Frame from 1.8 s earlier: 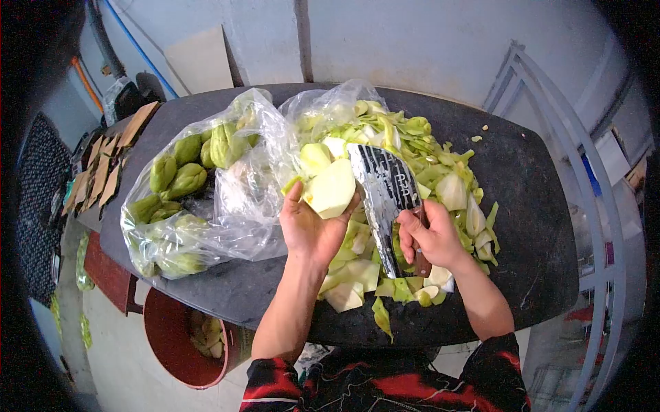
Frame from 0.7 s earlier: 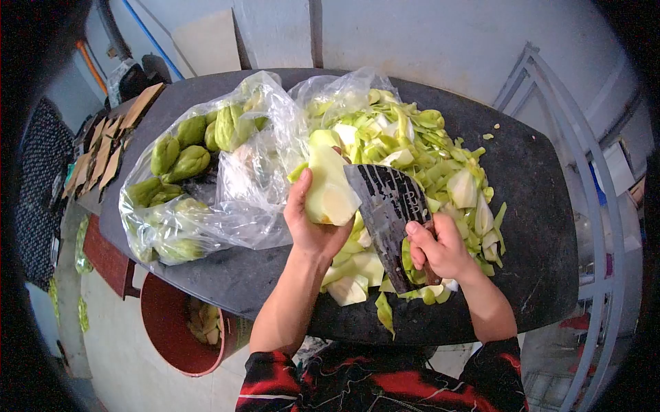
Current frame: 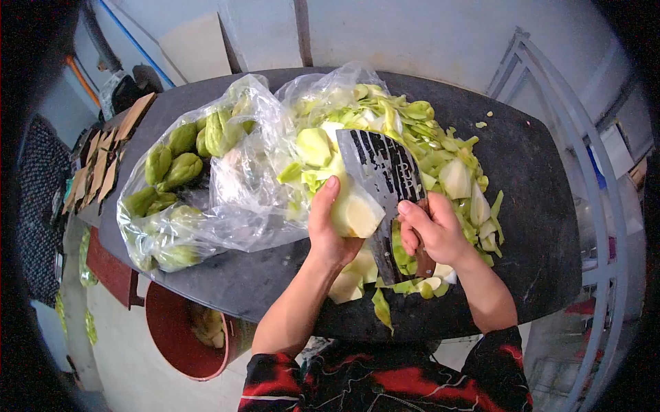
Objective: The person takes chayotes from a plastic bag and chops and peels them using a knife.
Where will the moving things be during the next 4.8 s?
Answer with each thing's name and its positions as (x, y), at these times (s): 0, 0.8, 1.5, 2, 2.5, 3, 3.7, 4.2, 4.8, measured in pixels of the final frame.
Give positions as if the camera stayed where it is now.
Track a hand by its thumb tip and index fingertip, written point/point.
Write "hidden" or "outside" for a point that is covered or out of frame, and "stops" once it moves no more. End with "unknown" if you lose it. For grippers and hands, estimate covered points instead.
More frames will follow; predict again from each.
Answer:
cleaver knife with wooden handle: (384, 185) (413, 166) (333, 251) (331, 229) (365, 220) (381, 182) (458, 153) (466, 154) (421, 176)
peeled chayote half: (352, 206) (298, 187) (289, 198) (318, 198) (322, 187) (333, 186) (310, 178) (156, 313) hidden
left hand: (329, 175)/(360, 170) (254, 172)/(291, 148) (238, 198)/(277, 168) (270, 195)/(310, 178) (331, 199)/(317, 150) (327, 204)/(334, 152) (288, 166)/(311, 154) (144, 312)/(147, 300) (161, 306)/(155, 300)
right hand: (399, 203)/(408, 227) (418, 196)/(425, 217) (368, 274)/(368, 262) (365, 259)/(367, 249) (367, 254)/(375, 242) (392, 208)/(407, 222) (469, 177)/(476, 196) (477, 186)/(485, 198) (441, 209)/(446, 199)

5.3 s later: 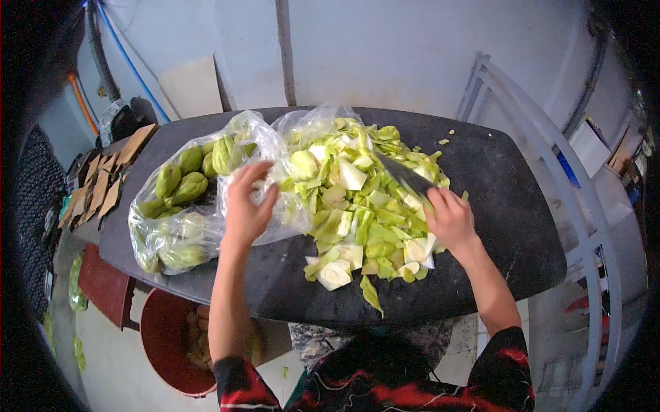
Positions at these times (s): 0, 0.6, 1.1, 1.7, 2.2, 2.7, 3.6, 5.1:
cleaver knife with wooden handle: (408, 178) (395, 187) (386, 178) (384, 157) (361, 182) (363, 165) (358, 188) (349, 182)
peeled chayote half: (303, 165) (307, 167) (287, 146) (303, 161) (306, 175) (303, 174) (303, 176) (326, 188)
left hand: (275, 187)/(271, 165) (305, 183)/(305, 151) (295, 155)/(296, 152) (281, 149)/(306, 143) (284, 161)/(308, 153) (281, 162)/(299, 150) (280, 159)/(304, 151) (301, 168)/(331, 165)
right hand: (427, 208)/(429, 193) (414, 211)/(384, 189) (407, 206)/(380, 184) (393, 168)/(396, 166) (375, 184)/(372, 185) (377, 171)/(374, 169) (372, 184)/(369, 190) (358, 184)/(363, 195)

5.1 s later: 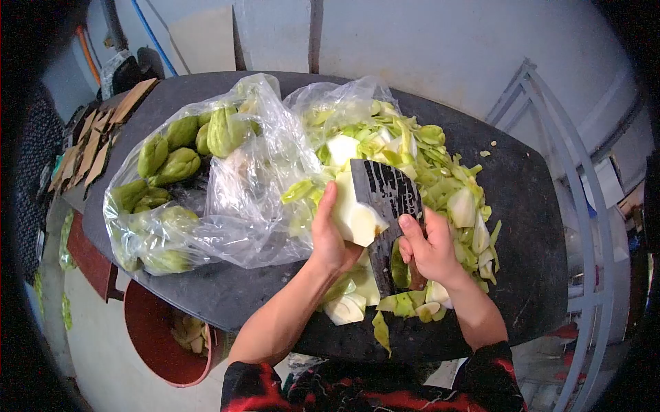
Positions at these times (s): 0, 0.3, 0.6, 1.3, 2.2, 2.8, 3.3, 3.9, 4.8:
cleaver knife with wooden handle: (389, 209) (389, 201) (386, 200) (335, 170) (374, 145) (398, 150) (401, 144) (400, 141) (400, 215)
peeled chayote half: (355, 209) (358, 213) (356, 216) (284, 177) (274, 173) (328, 186) (322, 186) (326, 187) (342, 200)
left hand: (326, 181)/(367, 178) (331, 183)/(373, 182) (329, 182)/(373, 177) (279, 165)/(289, 155) (236, 161)/(270, 143) (301, 159)/(329, 157) (292, 160)/(326, 154) (298, 159)/(332, 153) (310, 166)/(350, 169)
right hand: (401, 217)/(403, 229) (388, 225)/(391, 220) (375, 239)/(385, 220) (331, 203)/(342, 184) (361, 179)/(382, 164) (395, 166)/(411, 157) (389, 170)/(415, 155) (390, 169)/(412, 150) (398, 231)/(408, 219)

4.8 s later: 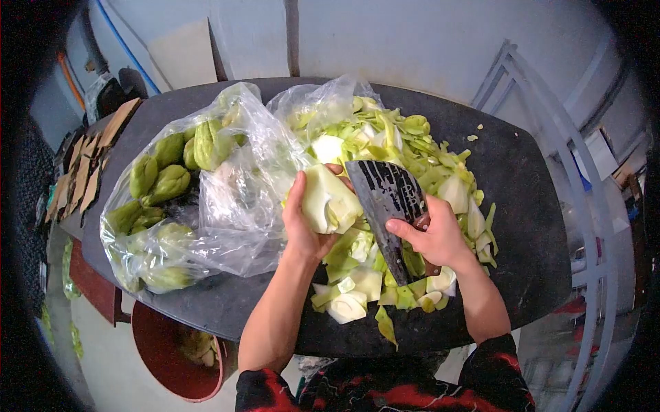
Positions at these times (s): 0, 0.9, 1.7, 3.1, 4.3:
cleaver knife with wooden handle: (390, 208) (387, 204) (379, 197) (320, 166) (293, 254)
peeled chayote half: (330, 200) (347, 214) (354, 220) (265, 185) (241, 203)
left hand: (295, 170)/(335, 168) (317, 187)/(351, 182) (331, 190)/(364, 186) (272, 174)/(260, 163) (196, 216)/(227, 174)
right hand: (388, 225)/(398, 212) (385, 228)/(392, 215) (368, 235)/(378, 210) (316, 205)/(323, 178) (326, 270)/(323, 263)

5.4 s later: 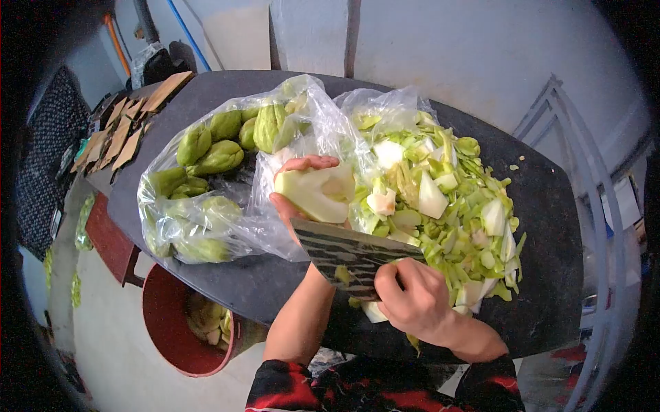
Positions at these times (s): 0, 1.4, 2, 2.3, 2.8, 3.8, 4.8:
cleaver knife with wooden handle: (354, 257) (356, 218) (360, 219) (407, 199) (364, 255) (360, 244) (352, 230)
peeled chayote half: (316, 193) (359, 188) (322, 188) (334, 185) (350, 192) (339, 193) (353, 197)
left hand: (264, 198)/(304, 164) (301, 192)/(345, 170) (272, 181)/(315, 154) (286, 171)/(328, 152) (296, 186)/(342, 161) (281, 195)/(332, 170) (323, 200)/(349, 174)
right hand: (385, 286)/(386, 273) (386, 252)/(387, 243) (398, 251)/(401, 245) (420, 244)/(428, 236) (398, 277)/(399, 271) (385, 271)/(391, 264) (381, 268)/(386, 259)

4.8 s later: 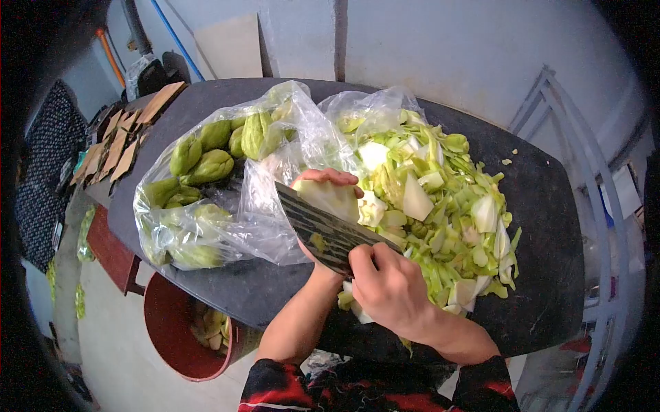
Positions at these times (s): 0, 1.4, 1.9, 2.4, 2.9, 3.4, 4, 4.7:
cleaver knife with wooden handle: (330, 233) (395, 195) (395, 193) (395, 186) (395, 186) (397, 191) (396, 198) (404, 187)
peeled chayote half: (328, 201) (333, 195) (345, 202) (355, 200) (354, 198) (357, 201) (366, 209) (309, 186)
left hand: (298, 205)/(323, 178) (291, 165)/(340, 160) (308, 175)/(351, 168) (318, 161)/(361, 158) (321, 173)/(349, 159) (330, 175)/(360, 162) (347, 181)/(371, 187) (272, 173)/(306, 150)
right hand: (361, 270)/(364, 260) (395, 212)/(404, 217) (393, 213)/(398, 212) (390, 210)/(399, 210) (387, 211)/(392, 212) (390, 214)/(393, 210) (389, 218)/(396, 211) (399, 219)/(406, 215)

